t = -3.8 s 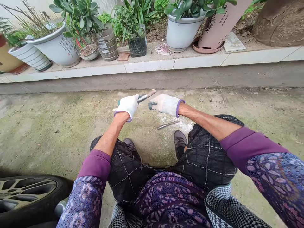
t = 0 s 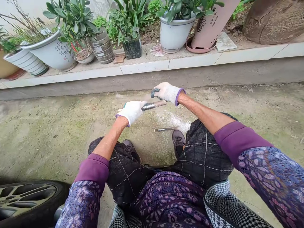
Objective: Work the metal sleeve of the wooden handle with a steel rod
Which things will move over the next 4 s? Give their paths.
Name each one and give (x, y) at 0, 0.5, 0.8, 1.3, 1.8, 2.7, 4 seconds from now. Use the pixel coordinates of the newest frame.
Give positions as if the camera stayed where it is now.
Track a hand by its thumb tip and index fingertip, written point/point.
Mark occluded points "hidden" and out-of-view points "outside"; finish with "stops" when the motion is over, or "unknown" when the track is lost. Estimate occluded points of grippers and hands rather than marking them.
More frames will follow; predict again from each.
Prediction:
thick wooden handle with metal sleeve: (145, 107) (137, 102) (144, 110) (139, 102) (143, 110) (137, 102) (138, 103)
thin rod with shiny steel end: (164, 130) (161, 123) (166, 136) (159, 125) (159, 126) hidden (153, 131)
left hand: (142, 109)/(144, 108) (133, 104)/(134, 104) (138, 110)/(140, 110) (138, 104)/(138, 103) (138, 111)/(138, 111) (133, 105)/(134, 105) (133, 105)/(133, 106)
right hand: (154, 96)/(152, 98) (145, 111)/(148, 113) (152, 100)/(152, 103) (148, 106)/(149, 108) (150, 104)/(150, 106) unknown

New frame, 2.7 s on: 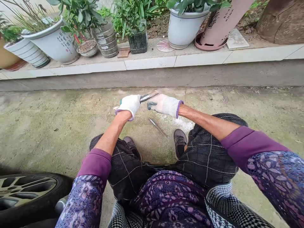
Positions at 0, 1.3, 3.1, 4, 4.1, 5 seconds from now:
thick wooden handle with metal sleeve: (142, 99) (142, 100) (144, 99) (144, 97) (142, 95) (144, 83)
thin rod with shiny steel end: hidden (157, 129) (155, 129) (154, 128) (154, 128) (149, 119)
left hand: (137, 101)/(138, 102) (136, 102)/(137, 102) (143, 101)/(143, 100) (146, 103)/(146, 98) (147, 100)/(146, 93) (145, 74)/(147, 76)

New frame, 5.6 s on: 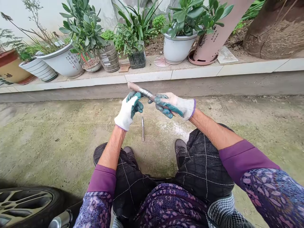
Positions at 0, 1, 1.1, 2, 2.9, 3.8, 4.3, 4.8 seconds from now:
thick wooden handle with metal sleeve: (152, 97) (152, 94) (152, 95) (159, 104) (159, 116) (157, 120) (160, 118) (155, 100)
thin rod with shiny steel end: (143, 129) (154, 135) (151, 134) (152, 136) (142, 133) (146, 135) (148, 134) (146, 139)
left hand: (141, 95)/(143, 93) (148, 103)/(150, 101) (148, 104)/(150, 102) (153, 114)/(154, 114) (151, 122)/(152, 120) (150, 121)/(153, 121) (152, 123)/(155, 122) (150, 113)/(155, 108)
right hand: (152, 100)/(149, 103) (156, 98)/(154, 95) (155, 98)/(154, 97) (161, 107)/(164, 106) (160, 119)/(162, 118) (160, 123)/(162, 124) (159, 119)/(160, 115) (156, 104)/(157, 105)

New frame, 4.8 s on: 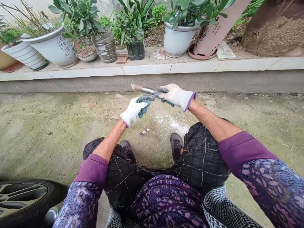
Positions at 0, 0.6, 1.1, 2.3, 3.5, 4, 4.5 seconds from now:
thick wooden handle with metal sleeve: (154, 92) (158, 118) (158, 105) (158, 106) (157, 109) (152, 97) (159, 116)
left hand: (149, 105)/(153, 101) (148, 115)/(150, 116) (153, 112)/(153, 112) (151, 113)/(153, 112) (149, 114)/(152, 114) (144, 108)/(148, 107) (145, 116)/(147, 117)
right hand: (155, 96)/(156, 98) (160, 120)/(163, 121) (159, 110)/(162, 109) (157, 110)/(161, 108) (157, 109)/(162, 109) (153, 101)/(154, 102) (158, 118)/(160, 117)

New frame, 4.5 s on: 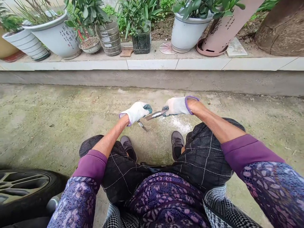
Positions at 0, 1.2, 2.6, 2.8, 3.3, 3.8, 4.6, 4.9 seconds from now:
thick wooden handle with metal sleeve: (162, 113) hidden (159, 97) (156, 90) (159, 116) (157, 95) (159, 105) (156, 96)
left hand: (148, 112)/(150, 114) (148, 111)/(152, 111) (152, 107)/(154, 106) (150, 103)/(153, 102) (148, 109)/(151, 109) (149, 103)/(152, 101) (148, 107)/(150, 107) (149, 101)/(149, 100)

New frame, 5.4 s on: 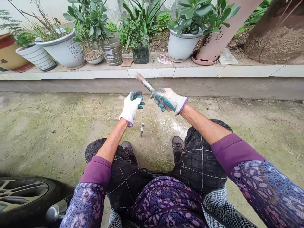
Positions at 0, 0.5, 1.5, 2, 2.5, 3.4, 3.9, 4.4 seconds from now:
thick wooden handle with metal sleeve: (152, 91) (139, 95) (144, 108) (140, 106) (145, 112) (144, 119) (145, 110) (136, 102)
thin rod with shiny steel end: (142, 130) (144, 127) (159, 129) (155, 125) (158, 131) stops
left hand: (143, 97)/(142, 94) (146, 95)/(143, 92) (143, 114)/(142, 113) (143, 115)/(143, 113) (140, 112)/(141, 112) (145, 122)/(143, 120) (152, 117)/(151, 115) (140, 107)/(140, 102)
right hand: (150, 93)/(152, 97) (148, 97)/(147, 99) (155, 105)/(152, 107) (150, 106)/(148, 108) (153, 108)/(153, 110) (152, 113)/(153, 116) (151, 108)/(153, 110) (152, 110)/(149, 113)

